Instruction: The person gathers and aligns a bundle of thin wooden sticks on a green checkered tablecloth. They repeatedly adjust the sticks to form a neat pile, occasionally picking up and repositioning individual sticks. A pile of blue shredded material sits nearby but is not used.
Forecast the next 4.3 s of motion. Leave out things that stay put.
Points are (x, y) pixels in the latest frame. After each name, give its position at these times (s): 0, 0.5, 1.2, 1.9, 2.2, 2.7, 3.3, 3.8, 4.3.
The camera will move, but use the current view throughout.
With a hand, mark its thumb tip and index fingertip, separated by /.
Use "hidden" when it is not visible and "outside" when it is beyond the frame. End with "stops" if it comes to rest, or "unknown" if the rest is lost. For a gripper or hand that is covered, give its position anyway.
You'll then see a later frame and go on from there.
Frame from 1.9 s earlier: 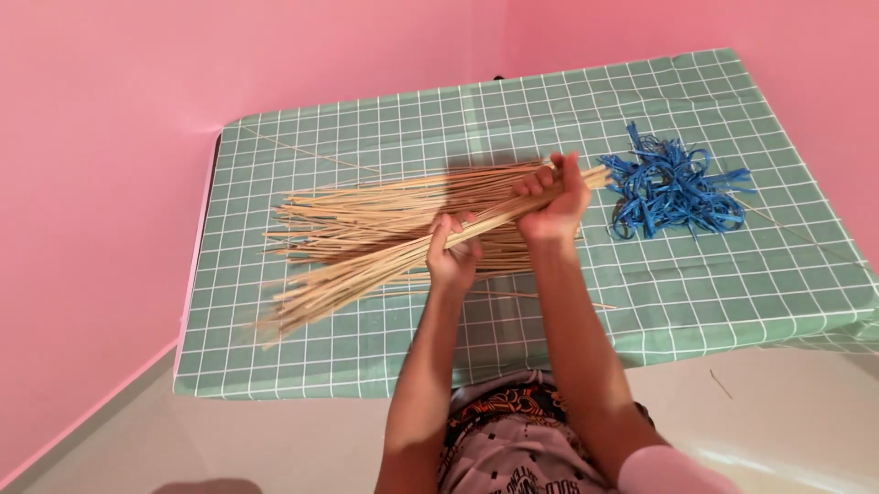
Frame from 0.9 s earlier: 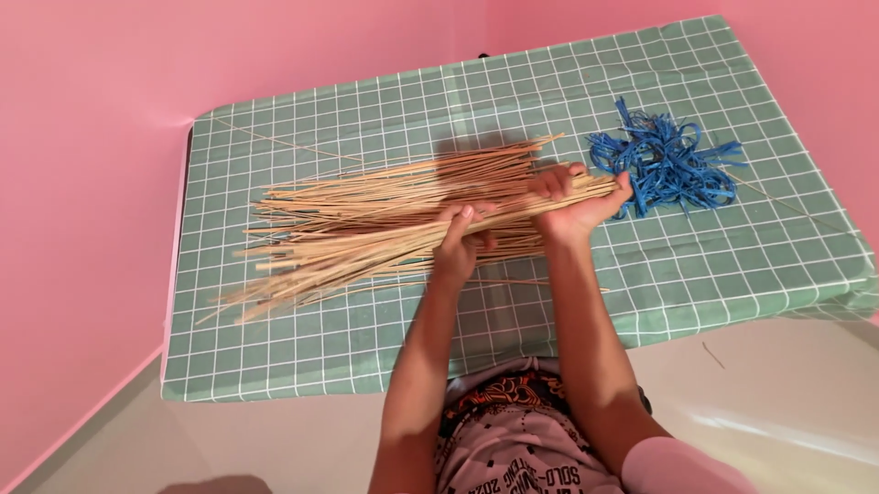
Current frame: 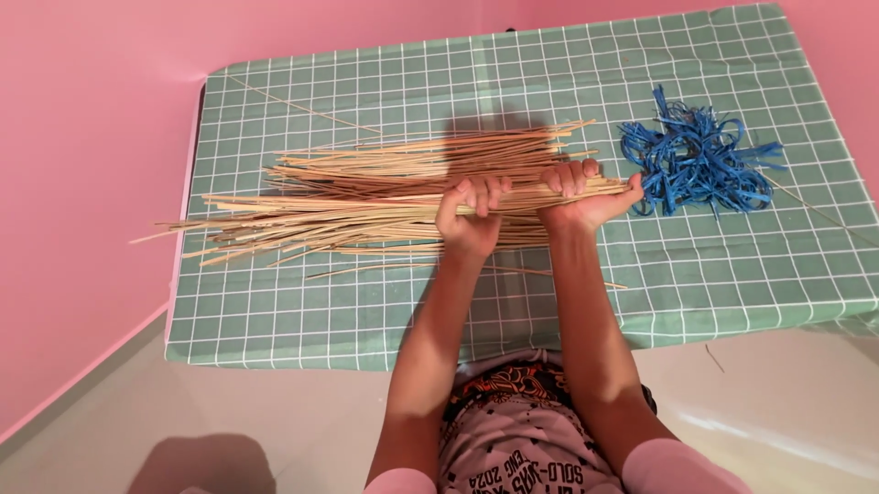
bundle of thin wooden sticks: (412, 210) (420, 210) (427, 211) (427, 207) (429, 205) (432, 203) (446, 200) stops
left hand: (465, 190)/(466, 212) (455, 193)/(455, 215) (455, 194)/(453, 213) (457, 194)/(455, 212) (463, 191)/(460, 208) (470, 187)/(477, 190) (413, 193)/(414, 168) (415, 183)/(420, 178) (408, 178)/(424, 196)

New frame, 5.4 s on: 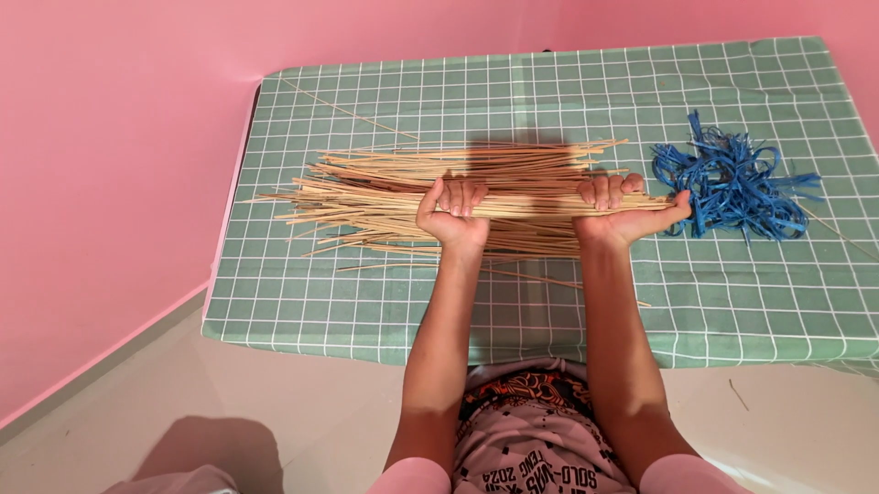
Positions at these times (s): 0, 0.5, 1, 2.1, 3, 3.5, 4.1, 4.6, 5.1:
bundle of thin wooden sticks: (475, 206) (475, 207) (460, 184) (483, 205) (463, 211) (441, 199) (425, 207) stops
left hand: (440, 183)/(441, 211) (438, 185)/(440, 212) (407, 166)/(411, 194) (539, 182)/(546, 199) (510, 194)/(513, 174) (464, 180)/(465, 164) (476, 198)/(475, 177) (475, 191)/(479, 176) (473, 186)/(475, 166)
right hand: (688, 197)/(630, 192) (685, 197)/(627, 193) (685, 226)/(620, 119) (617, 172)/(614, 204) (582, 170)/(578, 202) (595, 168)/(598, 151) (585, 132)/(574, 121) (563, 152)/(554, 146) (596, 127)/(589, 123)

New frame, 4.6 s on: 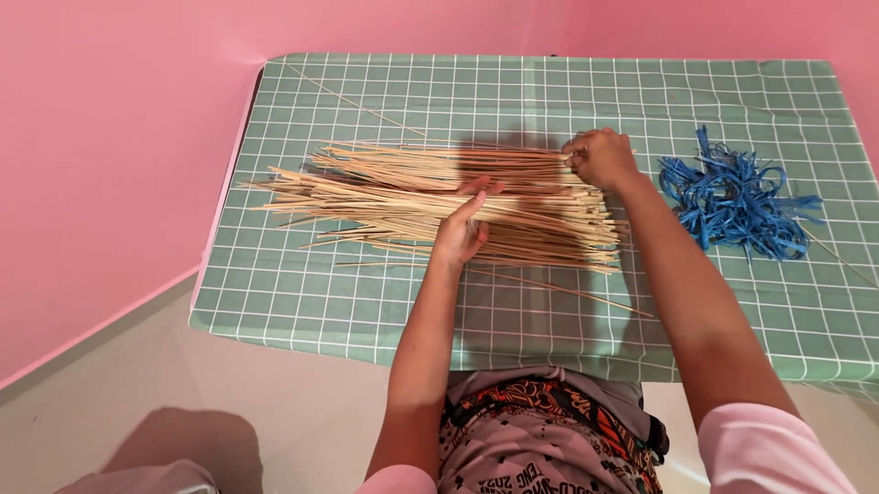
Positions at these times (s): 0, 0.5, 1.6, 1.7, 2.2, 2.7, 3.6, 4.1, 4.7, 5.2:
single thin wooden stick: hidden (470, 104) (433, 192) (433, 191) hidden hidden hidden hidden hidden hidden
pair of thin wooden sticks: hidden hidden hidden hidden hidden hidden (557, 111) (475, 193) stops
left hand: (482, 193)/(486, 179) (481, 189)/(484, 169) (473, 186)/(486, 181) (474, 186)/(486, 182) (471, 184)/(484, 181) (470, 185)/(482, 179) (472, 185)/(479, 165) (475, 195)/(481, 183) (480, 191)/(494, 199) (485, 191)/(498, 201)
right hand: (570, 160)/(562, 153) (606, 138)/(601, 133) (561, 198)/(560, 197) (560, 198)/(560, 200) (564, 195)/(562, 199) (595, 186)/(587, 175) (677, 131)/(680, 129) (599, 171)/(599, 167) (597, 170)/(596, 164) (591, 173)/(593, 166)

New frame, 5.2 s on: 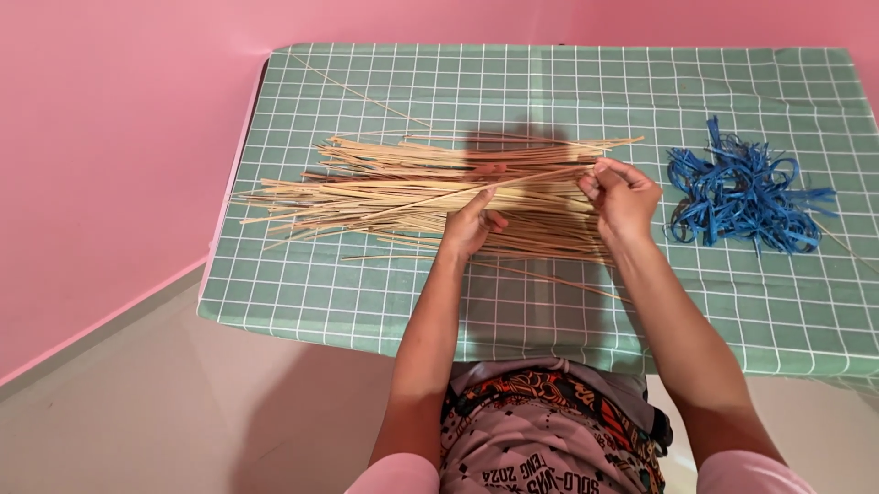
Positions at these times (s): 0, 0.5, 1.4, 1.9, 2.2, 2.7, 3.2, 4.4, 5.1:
bundle of thin wooden sticks: (429, 196) (429, 194) (432, 194) (448, 202) (457, 215) (447, 202) (422, 174) (407, 162) (428, 198)
left hand: (488, 185)/(502, 195) (499, 179)/(508, 187) (477, 172)/(484, 167) (478, 177)/(490, 177) (502, 187)/(505, 188) (503, 178)/(510, 176) (427, 139)/(446, 177) (408, 137)/(444, 160) (484, 163)/(501, 199)
right hand: (597, 166)/(598, 160) (595, 174)/(597, 168) (618, 186)/(620, 169) (575, 178)/(583, 167) (591, 154)/(597, 142) (614, 157)/(603, 167) (606, 157)/(612, 145) (539, 222)/(545, 164) (639, 167)/(615, 184)

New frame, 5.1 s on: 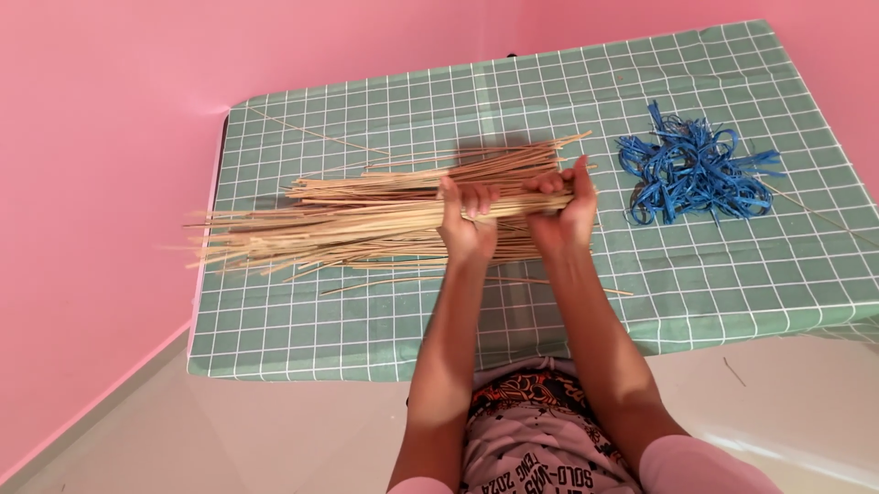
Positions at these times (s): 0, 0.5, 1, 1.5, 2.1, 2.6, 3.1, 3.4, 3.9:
bundle of thin wooden sticks: (391, 221) (427, 218) (426, 208) (386, 212) (377, 218) (395, 215) (391, 201) (439, 189) (442, 197)
left hand: (437, 179)/(461, 210) (465, 186)/(468, 221) (495, 183)/(510, 179) (438, 180)/(458, 185) (431, 187)/(445, 176) (466, 194)/(482, 186) (470, 184)/(466, 188) (391, 222)/(378, 220) (306, 234)/(258, 228)
right hand: (587, 159)/(568, 179) (629, 178)/(586, 187) (623, 171)/(597, 183) (576, 153)/(564, 141) (574, 191)/(563, 190) (506, 222)/(514, 162) (501, 221)/(498, 201) (524, 203)/(510, 183) (522, 220)/(520, 173)

